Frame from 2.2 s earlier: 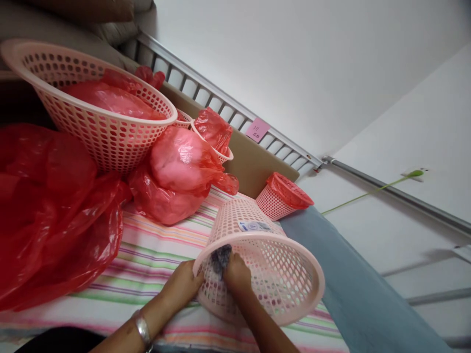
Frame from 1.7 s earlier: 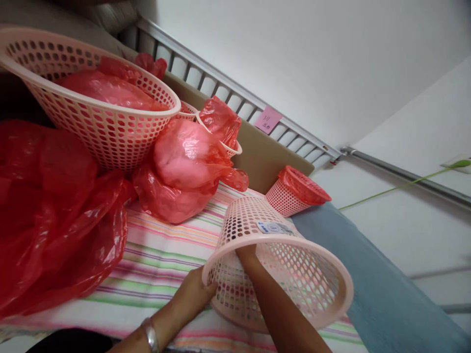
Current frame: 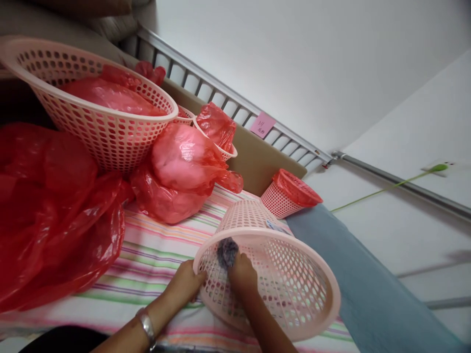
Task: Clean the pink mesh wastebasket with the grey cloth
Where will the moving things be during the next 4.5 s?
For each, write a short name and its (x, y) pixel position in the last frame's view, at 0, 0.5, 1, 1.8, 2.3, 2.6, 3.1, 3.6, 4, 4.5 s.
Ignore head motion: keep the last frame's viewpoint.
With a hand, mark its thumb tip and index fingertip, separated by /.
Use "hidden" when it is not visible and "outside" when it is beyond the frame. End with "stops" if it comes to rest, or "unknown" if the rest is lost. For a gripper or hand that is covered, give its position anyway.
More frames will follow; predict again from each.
pink mesh wastebasket: (262, 269) (264, 271) (268, 268) (266, 274) (266, 268) (265, 271) (267, 280) (266, 272) (264, 272) (263, 276)
grey cloth: (227, 253) (226, 263) (226, 265) (226, 268) (231, 242) (232, 245) (221, 296) (233, 243) (232, 244) (220, 291)
left hand: (205, 271)/(207, 280) (204, 271)/(211, 274) (211, 275)/(215, 280) (208, 268)/(212, 275) (207, 268)/(211, 272) (210, 270)/(210, 284) (208, 269)/(212, 276) (205, 263)/(209, 266) (209, 270)/(209, 284) (211, 269)/(208, 281)

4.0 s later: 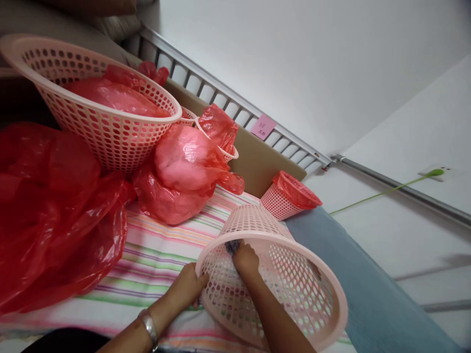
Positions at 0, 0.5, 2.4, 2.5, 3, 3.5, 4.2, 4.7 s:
pink mesh wastebasket: (266, 276) (266, 279) outside outside hidden hidden outside outside
grey cloth: (233, 246) (221, 294) outside outside outside (224, 288) (228, 277) hidden
right hand: (240, 251)/(240, 246) (233, 303)/(228, 292) outside outside outside (228, 291)/(223, 275) (237, 277)/(230, 268) unknown

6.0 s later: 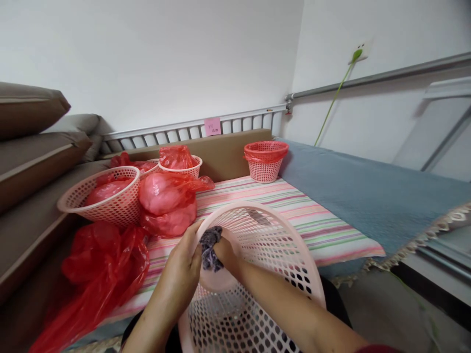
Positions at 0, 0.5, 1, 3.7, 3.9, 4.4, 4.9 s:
pink mesh wastebasket: (246, 275) (245, 273) (240, 273) (195, 285) (214, 282) (219, 287) (223, 286)
grey cloth: (210, 248) (211, 265) (212, 284) (229, 238) (240, 228) (235, 237) (240, 236)
left hand: (203, 243)/(208, 221) (202, 246)/(206, 222) (192, 242)/(195, 224) unknown

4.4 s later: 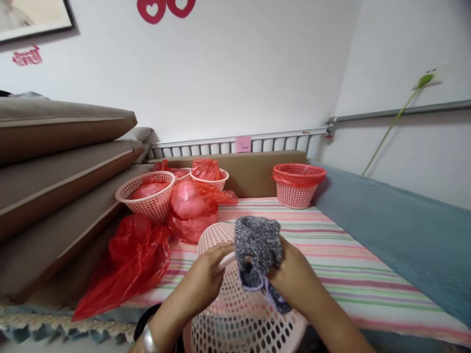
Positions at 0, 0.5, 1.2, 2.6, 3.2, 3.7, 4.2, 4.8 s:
pink mesh wastebasket: (237, 296) (240, 298) (241, 289) (253, 296) (247, 291) (240, 282) (245, 290) (245, 293)
grey cloth: (258, 253) (262, 254) (223, 257) (231, 230) (262, 227) (256, 226) (213, 236) (242, 235)
left hand: (224, 268)/(244, 247) (215, 278)/(232, 256) (209, 277)/(213, 255) (212, 267)/(225, 236) (206, 272)/(210, 248) (199, 271)/(202, 249) (200, 272)/(204, 246) (203, 274)/(208, 253)
right hand: (256, 257)/(246, 236) (264, 252)/(257, 237) (238, 275)/(222, 236) (234, 235)/(230, 218) (264, 221)/(259, 214) (261, 226)/(257, 199) (222, 243)/(209, 225) (257, 240)/(245, 217)

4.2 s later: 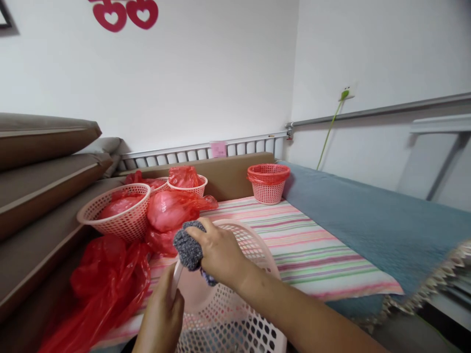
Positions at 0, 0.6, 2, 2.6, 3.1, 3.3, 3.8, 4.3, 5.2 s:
pink mesh wastebasket: (225, 294) (225, 297) (222, 303) (220, 295) (224, 306) (224, 303) (223, 301) (224, 305) (213, 300)
grey cloth: (190, 246) (219, 239) (240, 245) (223, 235) (255, 248) (259, 252) (225, 231) (270, 257) (247, 245)
left hand: (180, 286)/(183, 258) (182, 288)/(187, 264) (187, 276)/(194, 254) (187, 260)/(197, 252) (189, 277)/(196, 258) (185, 282)/(192, 261) (196, 255)/(203, 247) (190, 279)/(196, 259) (183, 265)/(189, 255)
right hand: (199, 251)/(186, 235) (233, 241)/(220, 222) (246, 243)/(240, 227) (237, 239)/(228, 222) (254, 245)/(250, 238) (260, 246)/(256, 240) (238, 235)/(232, 225) (265, 254)/(261, 243) (246, 242)/(243, 235)

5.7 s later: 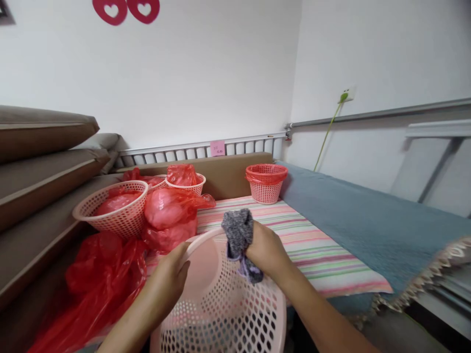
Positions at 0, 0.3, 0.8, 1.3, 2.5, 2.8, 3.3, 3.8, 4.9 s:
pink mesh wastebasket: (218, 294) (217, 295) (219, 297) (222, 297) (214, 299) (208, 296) (219, 297) stops
grey cloth: (238, 237) (215, 237) (263, 258) (200, 252) (197, 252) (246, 249) (213, 240) (250, 245) (246, 238)
left hand: (187, 258)/(194, 249) (191, 256)/(201, 242) (186, 273)/(192, 255) (195, 258)/(208, 247) (192, 258)/(201, 253) (179, 266)/(182, 260) (194, 253)/(203, 252) (180, 260)/(188, 243) (179, 259)/(177, 269)
right hand: (245, 238)/(241, 229) (228, 243)/(221, 229) (261, 254)/(256, 246) (219, 254)/(210, 236) (215, 254)/(207, 241) (247, 246)/(245, 243) (227, 244)/(220, 232) (251, 243)/(249, 237) (245, 238)/(244, 237)

